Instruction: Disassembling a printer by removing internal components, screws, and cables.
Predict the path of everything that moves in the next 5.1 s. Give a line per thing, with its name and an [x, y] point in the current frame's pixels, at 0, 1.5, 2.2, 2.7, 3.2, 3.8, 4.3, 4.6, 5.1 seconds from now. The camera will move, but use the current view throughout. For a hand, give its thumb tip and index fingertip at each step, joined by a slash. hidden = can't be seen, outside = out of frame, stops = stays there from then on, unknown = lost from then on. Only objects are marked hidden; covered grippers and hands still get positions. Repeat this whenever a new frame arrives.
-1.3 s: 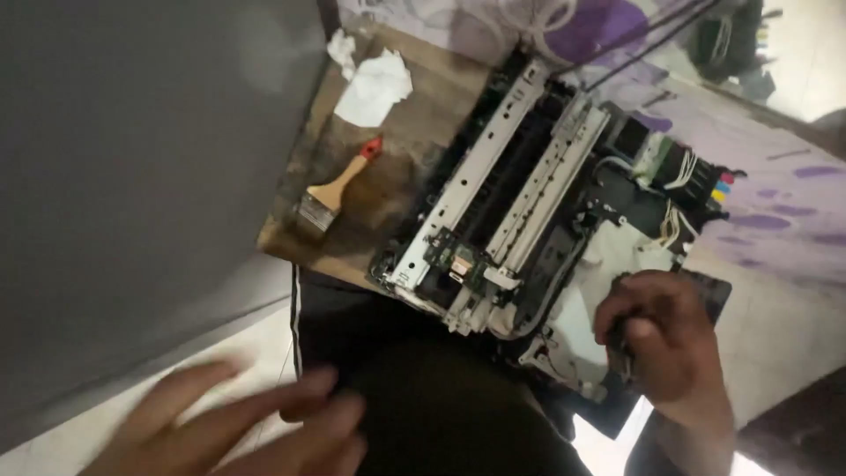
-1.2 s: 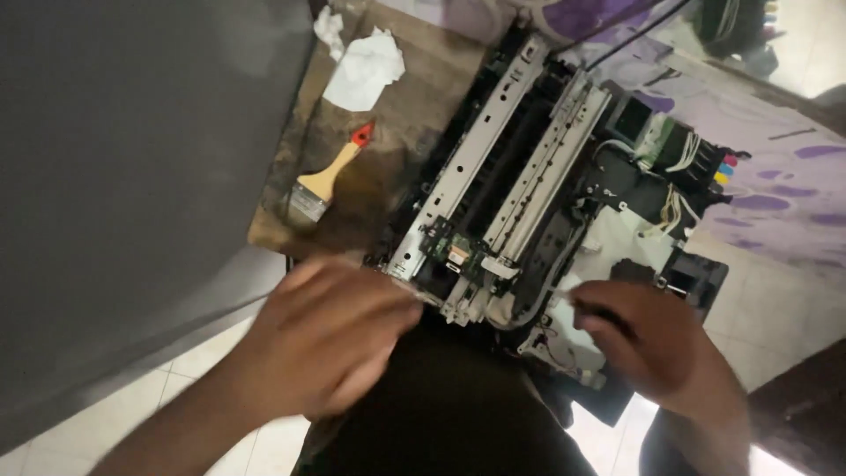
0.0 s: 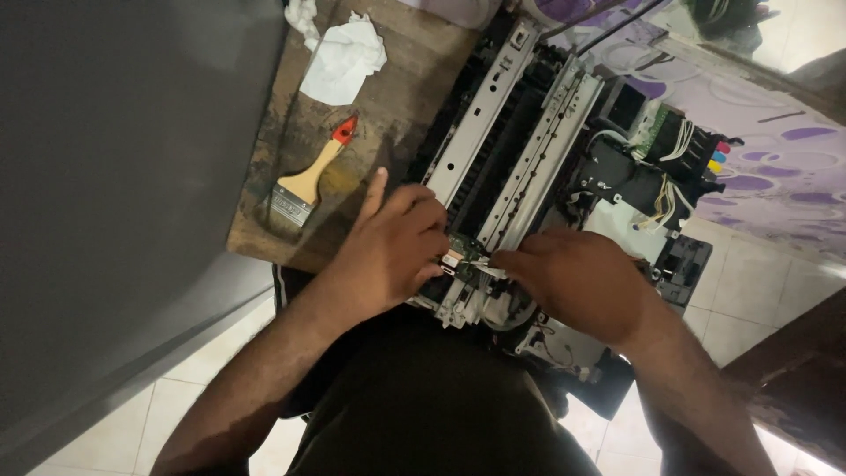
black and red multi-bit screwdriver: [542, 275] [512, 272] [526, 306] [515, 307] [510, 307] [529, 309] [593, 278] [587, 288] [594, 312]
left hand: [444, 272]/[440, 249] [443, 270]/[439, 250] [439, 271]/[449, 241] [440, 271]/[454, 233] [439, 272]/[457, 235] [455, 270]/[455, 253] [454, 276]/[459, 256] [443, 278]/[457, 250] [442, 274]/[450, 241]
right hand: [516, 272]/[496, 263] [483, 284]/[457, 260] [507, 304]/[506, 300] [490, 302]/[506, 317] [484, 303]/[504, 315] [494, 302]/[519, 308] [570, 272]/[581, 266] [561, 283]/[580, 262] [463, 284]/[462, 255]

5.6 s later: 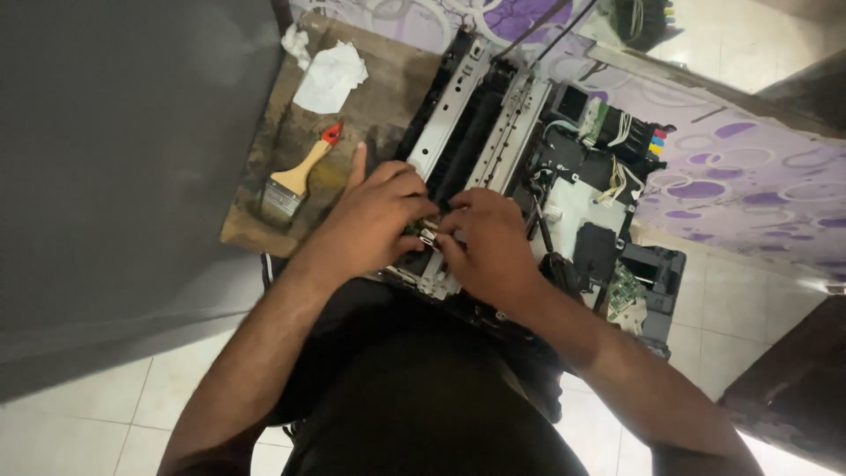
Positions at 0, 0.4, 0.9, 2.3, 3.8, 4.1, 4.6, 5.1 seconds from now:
small green circuit board: [431, 230] [435, 233] [441, 225] [551, 179] hidden hidden hidden hidden
left hand: [423, 251]/[429, 220] [427, 248]/[430, 227] [421, 274]/[422, 245] [434, 261]/[437, 231] [472, 279]/[458, 279] [464, 269]/[455, 263] [463, 237]/[462, 241] [462, 231]/[463, 238]
right hand: [439, 237]/[443, 233] [445, 238]/[447, 233] [452, 246]/[450, 232] [513, 212]/[526, 208] [486, 242]/[496, 246] [485, 250]/[502, 253] [482, 244]/[494, 247] [481, 256]/[494, 253]

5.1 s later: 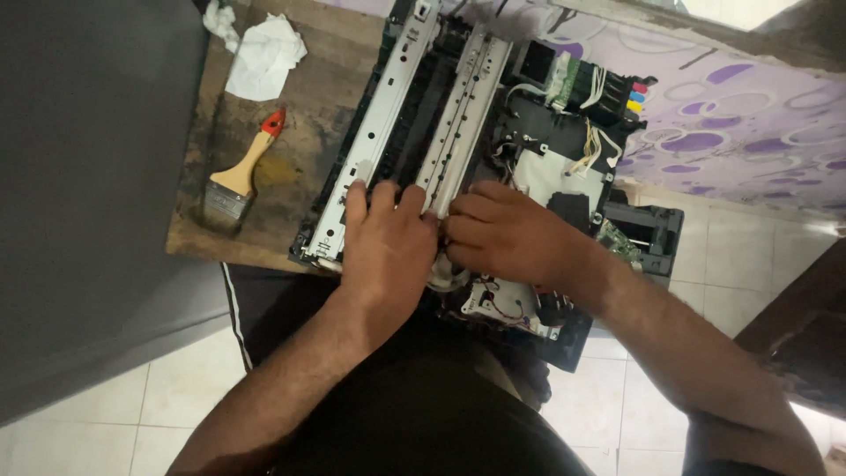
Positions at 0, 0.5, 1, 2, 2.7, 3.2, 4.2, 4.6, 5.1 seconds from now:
black and red multi-bit screwdriver: [550, 304] [550, 304] [550, 304] [547, 242] [626, 281] [537, 336] [452, 329] [494, 284] [532, 241]
grey ribbon cable with white connector: [456, 278] [459, 243] [503, 126] [480, 119] stops
left hand: [421, 220]/[422, 229] [422, 232]/[428, 221] [413, 241]/[430, 216] [453, 249]/[455, 195] [487, 257]/[501, 247] [438, 243]/[445, 199] [420, 226]/[427, 224] [428, 219]/[435, 217] [441, 204]/[438, 199]
right hand: [441, 248]/[455, 244] [477, 238]/[487, 240] [577, 143]/[586, 136] [528, 253]/[529, 212] [592, 331]/[544, 250] [490, 315]/[506, 257] [451, 315]/[428, 274] [445, 306]/[442, 249] [484, 258]/[491, 211]

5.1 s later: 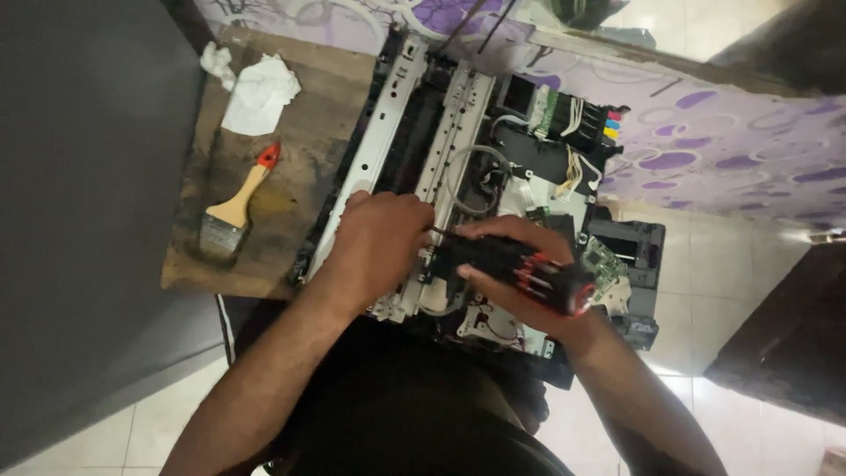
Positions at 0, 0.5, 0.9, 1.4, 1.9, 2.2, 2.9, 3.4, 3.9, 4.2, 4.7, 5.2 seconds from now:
black and red multi-bit screwdriver: [518, 268] [629, 255] [545, 249] [529, 248] [533, 246] stops
long grey ribbon cable: [460, 296] [460, 296] [460, 296] [460, 296] [460, 296] [460, 296] [460, 296] [443, 304] [424, 296] [425, 292] [433, 347] [442, 325]
left hand: [430, 232]/[428, 228] [496, 281]/[500, 286] [422, 284]/[428, 249] [401, 287]/[404, 259] [436, 280]/[409, 268] [416, 275]/[404, 287] [420, 279]/[408, 279] [397, 262]/[399, 230] [400, 258]/[396, 238] [400, 262]/[401, 232] [399, 363]/[410, 342] [422, 360]/[404, 367]
right hand: [473, 286]/[479, 240] [583, 282]/[583, 267] [508, 278]/[547, 260] [506, 276]/[541, 251] [511, 287]/[548, 249] [509, 292]/[550, 250] [513, 304]/[559, 239] [427, 328]/[435, 294] [419, 311]/[430, 305] [422, 306]/[434, 306] [438, 347]/[431, 331] [468, 336]/[444, 326]

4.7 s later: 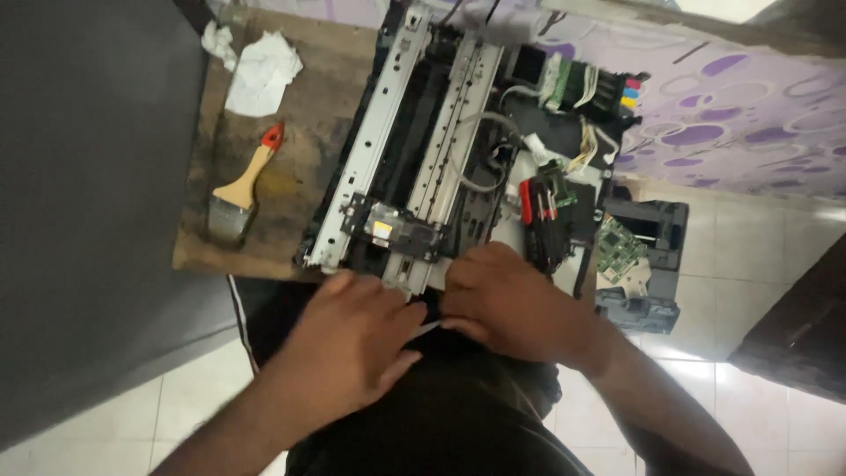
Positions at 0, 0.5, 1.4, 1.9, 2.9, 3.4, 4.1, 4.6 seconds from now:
long grey ribbon cable: [436, 323] [446, 303] [459, 296] [446, 285] [443, 262] [442, 276] [442, 293] [425, 298]
left hand: [404, 340]/[415, 320] [428, 338]/[410, 345] [426, 339]/[423, 338] [410, 333]/[405, 330] [392, 345]/[394, 311] [392, 345]/[386, 313] [423, 343]/[423, 345] [394, 337]/[394, 316]
right hand: [443, 324]/[435, 308] [473, 313]/[449, 302] [493, 299]/[479, 292] [551, 271]/[549, 265] [555, 259]/[549, 259] [474, 308]/[459, 273] [457, 356]/[439, 308] [476, 314]/[456, 261]

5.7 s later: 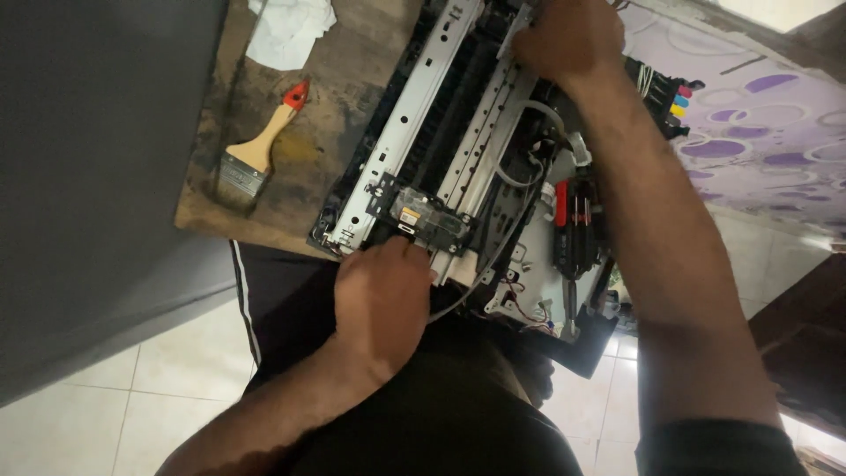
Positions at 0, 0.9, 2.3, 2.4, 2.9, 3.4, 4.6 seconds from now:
perforated metal rail: [488, 128] [480, 141] [492, 135] [492, 134] [490, 133] [491, 132] [474, 187]
thin black wire: [486, 124] [480, 136] [464, 126] [464, 126] [464, 126] [464, 126] [448, 127]
left hand: [412, 271]/[414, 286] [398, 262]/[412, 285] [419, 265]/[419, 300] [422, 268]/[421, 301] [426, 269]/[422, 295] [422, 273]/[422, 291] [433, 310]/[446, 303]
right hand: [532, 43]/[539, 33] [538, 21]/[520, 25] [463, 275]/[459, 239] [461, 274]/[459, 238] [463, 273]/[459, 237] [464, 273]/[460, 234] [446, 138]/[459, 144]

